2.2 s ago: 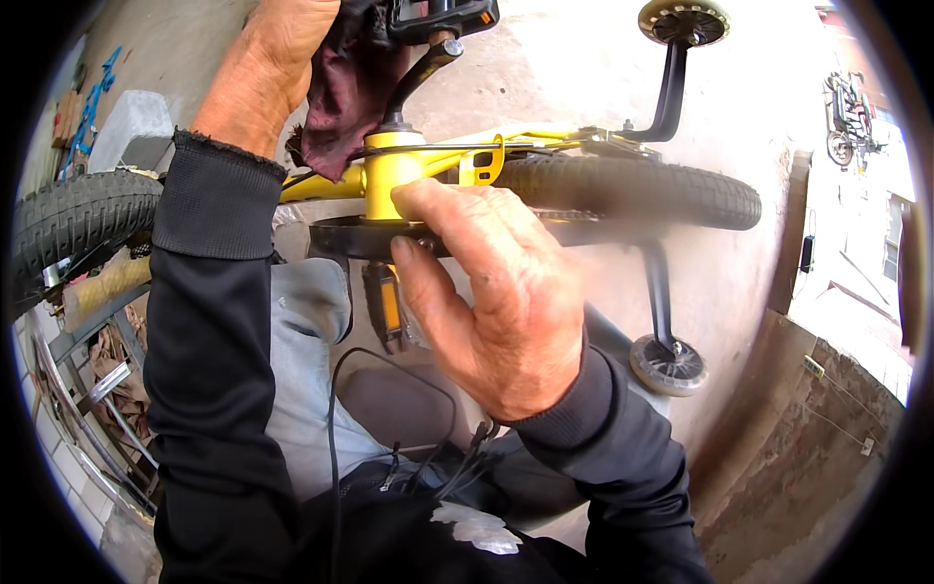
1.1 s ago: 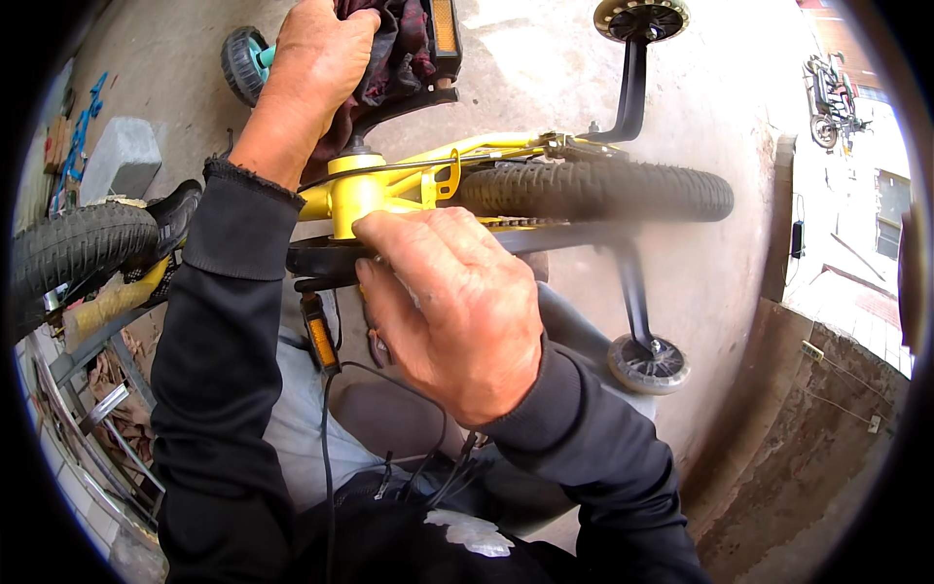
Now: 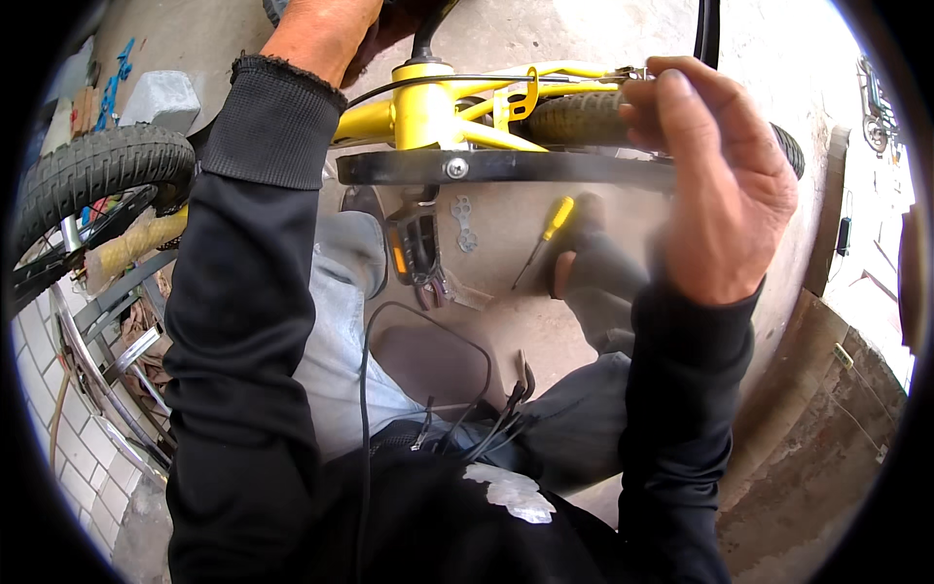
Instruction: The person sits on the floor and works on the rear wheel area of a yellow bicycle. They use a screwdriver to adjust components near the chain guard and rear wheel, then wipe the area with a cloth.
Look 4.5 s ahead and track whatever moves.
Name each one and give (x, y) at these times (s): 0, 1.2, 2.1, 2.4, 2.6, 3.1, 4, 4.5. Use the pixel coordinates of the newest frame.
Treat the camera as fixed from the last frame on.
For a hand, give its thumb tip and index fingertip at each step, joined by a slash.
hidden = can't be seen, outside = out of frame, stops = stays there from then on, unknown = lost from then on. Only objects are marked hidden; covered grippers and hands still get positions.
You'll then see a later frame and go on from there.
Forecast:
maroon cleaning cloth: (391, 26) (541, 51) (419, 37) (442, 138) (407, 120) (506, 159) (464, 258) (454, 272)
yellow child's bicycle with training wheels: (445, 131) (516, 111) (512, 136) (526, 135) (517, 140) (471, 144) stops
left hand: outside (639, 151)/(686, 114) (478, 81)/(528, 32) (501, 215)/(533, 172) (463, 189)/(440, 135) (507, 213)/(552, 179) (533, 318)/(567, 301) (500, 345)/(512, 329)
right hand: (675, 87)/(656, 56) (856, 236)/(849, 216) (844, 231)/(836, 214) (840, 225)/(831, 205) (842, 225)/(834, 206) (822, 226)/(810, 205) (755, 286)/(736, 275) (678, 277)/(695, 255)

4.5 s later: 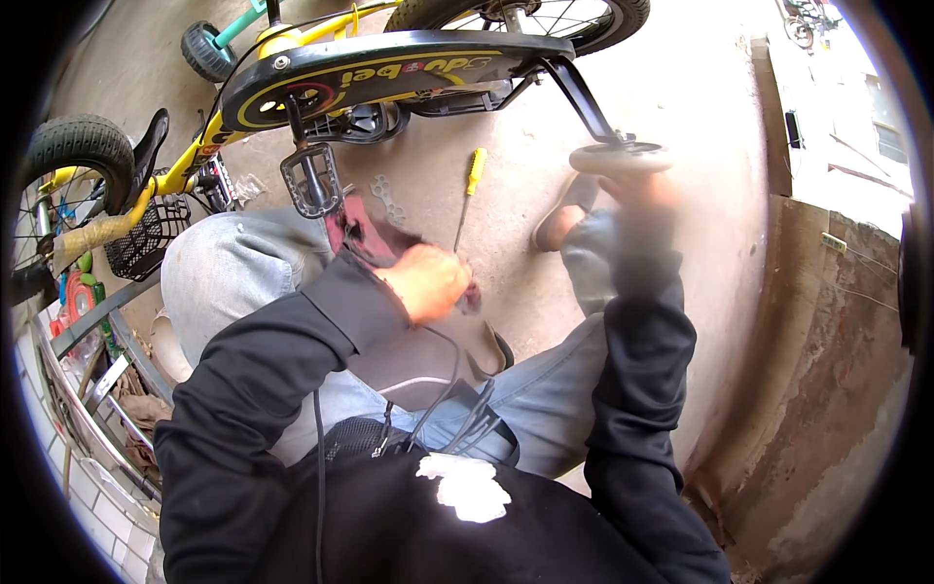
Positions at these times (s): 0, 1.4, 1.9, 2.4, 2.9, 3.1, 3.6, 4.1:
maroon cleaning cloth: (387, 245) (412, 263) stops
flat silver multi-hole wrench: (388, 200) (388, 200) (388, 200) (388, 200) (446, 171) (476, 156) (521, 115) (522, 105)
left hand: (442, 298)/(451, 281) (437, 291)/(447, 268) (433, 287)/(440, 252) (427, 289)/(439, 247) (464, 242)/(481, 207) (449, 45)/(453, 8) (418, 15)/(388, 0) (426, 15)/(394, 5)
right hand: (606, 175)/(617, 150) (423, 234)/(432, 222) (396, 239)/(403, 240) (396, 224)/(397, 219) (399, 216)/(402, 212) (473, 167)/(470, 161) (522, 128)/(514, 120) (510, 106)/(503, 104)

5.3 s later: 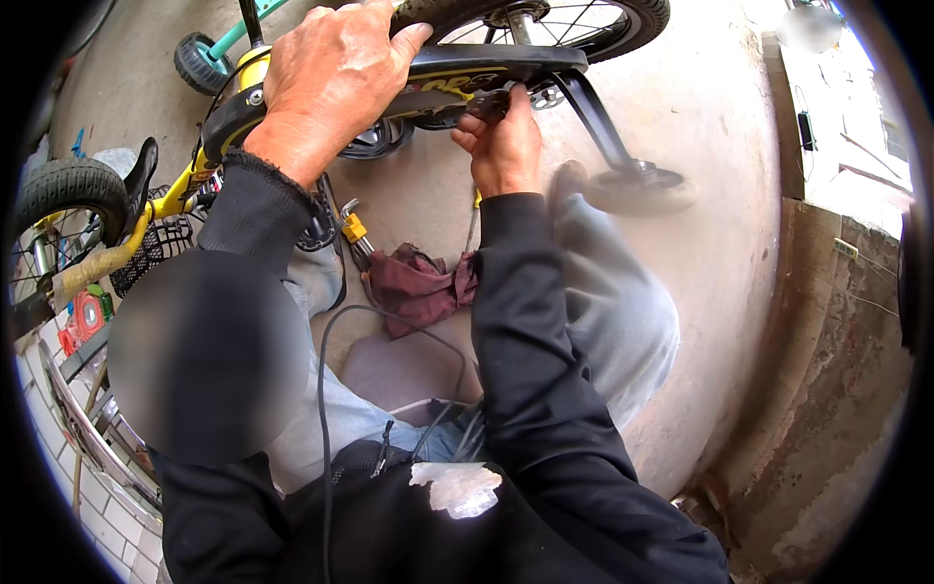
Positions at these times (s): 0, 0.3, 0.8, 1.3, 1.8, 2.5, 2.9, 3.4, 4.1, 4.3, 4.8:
left hand: (420, 31)/(386, 10) (418, 29)/(383, 14) (418, 31)/(383, 15) (415, 30)/(382, 10) (417, 30)/(385, 10) (417, 29)/(380, 13) (418, 32)/(374, 36) stops
right hand: (523, 87)/(481, 93) (524, 87)/(485, 89) (517, 91)/(481, 100) (516, 89)/(479, 96) (509, 94)/(483, 103) (508, 100)/(497, 113) (511, 102)/(497, 115) (514, 102)/(509, 114) (497, 120)/(501, 135) (498, 108)/(485, 124) (502, 87)/(463, 111)

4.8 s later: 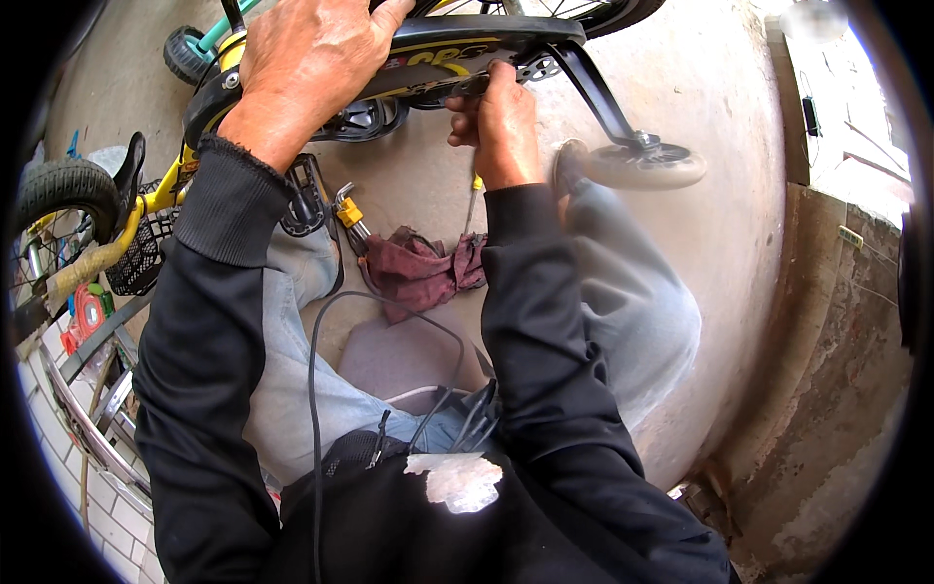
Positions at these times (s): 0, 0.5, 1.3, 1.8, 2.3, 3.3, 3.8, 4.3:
flat silver multi-hole wrench: (511, 76) (506, 82) (508, 92) (516, 90) (511, 78) (522, 85) (533, 89) (543, 109)
left hand: (403, 4)/(361, 7) (404, 5)/(359, 9) (403, 2)/outside (405, 2)/outside (400, 4)/(360, 7) (408, 1)/outside (406, 0)/outside (397, 1)/outside
right hand: (499, 62)/(459, 88) (485, 74)/(460, 106) (497, 81)/(469, 76) (517, 89)/(489, 91) (519, 78)/(484, 73) (530, 92)/(501, 98) (530, 106)/(513, 108) (540, 136)/(527, 139)

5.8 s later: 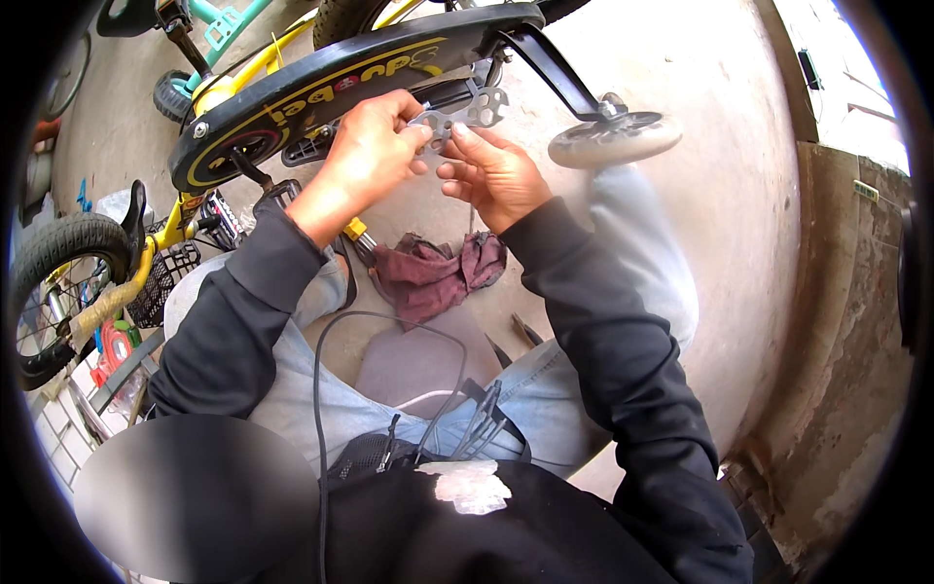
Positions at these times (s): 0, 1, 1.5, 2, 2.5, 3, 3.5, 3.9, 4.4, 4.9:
flat silver multi-hole wrench: (461, 120) (478, 113) (478, 70) (472, 68) (475, 67) (475, 66) (478, 67) (481, 71) stops
left hand: (426, 127)/(426, 127) (432, 132)/(428, 125) (430, 109)/(433, 83) (430, 114)/(434, 91) (436, 119)/(439, 102) (437, 122)/(440, 103) (437, 126)/(439, 106) (437, 125)/(438, 105) (439, 129)/(441, 111) (443, 133)/(445, 116)
right hand: (462, 125)/(445, 133) (453, 102)/(440, 122) (471, 51)/(441, 72) (476, 48)/(441, 67) (466, 52)/(442, 61) (466, 52)/(438, 62) (457, 62)/(440, 68) (461, 71)/(457, 71) (459, 72)/(459, 87) (469, 82)/(466, 93)

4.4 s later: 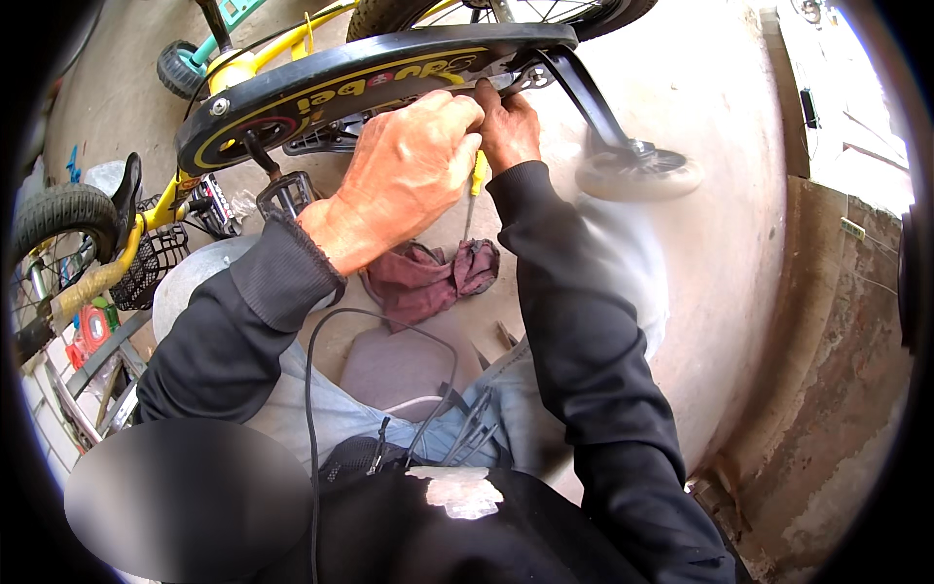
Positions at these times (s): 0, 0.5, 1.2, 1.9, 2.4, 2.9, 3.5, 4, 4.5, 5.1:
flat silver multi-hole wrench: (511, 86) (513, 89) (516, 117) (513, 85) (510, 86) (503, 84) (506, 71) (509, 68) (505, 81) (501, 83)
left hand: (468, 137)/(472, 120) (472, 143)/(477, 125) (455, 128)/(453, 106) (458, 137)/(455, 119) (459, 142)/(456, 121) (465, 133)/(464, 115) (467, 95)/(460, 77) (485, 86)/(481, 65) (468, 111)/(460, 78) (461, 100)/(451, 107)
right hand: (483, 80)/(479, 94) (492, 91)/(486, 102) (490, 108)/(472, 103) (507, 77)/(472, 74) (515, 85)/(461, 73) (515, 83)/(456, 67) (525, 62)/(438, 54) (540, 60)/(464, 55) (508, 72)/(452, 62) (508, 69)/(439, 90)

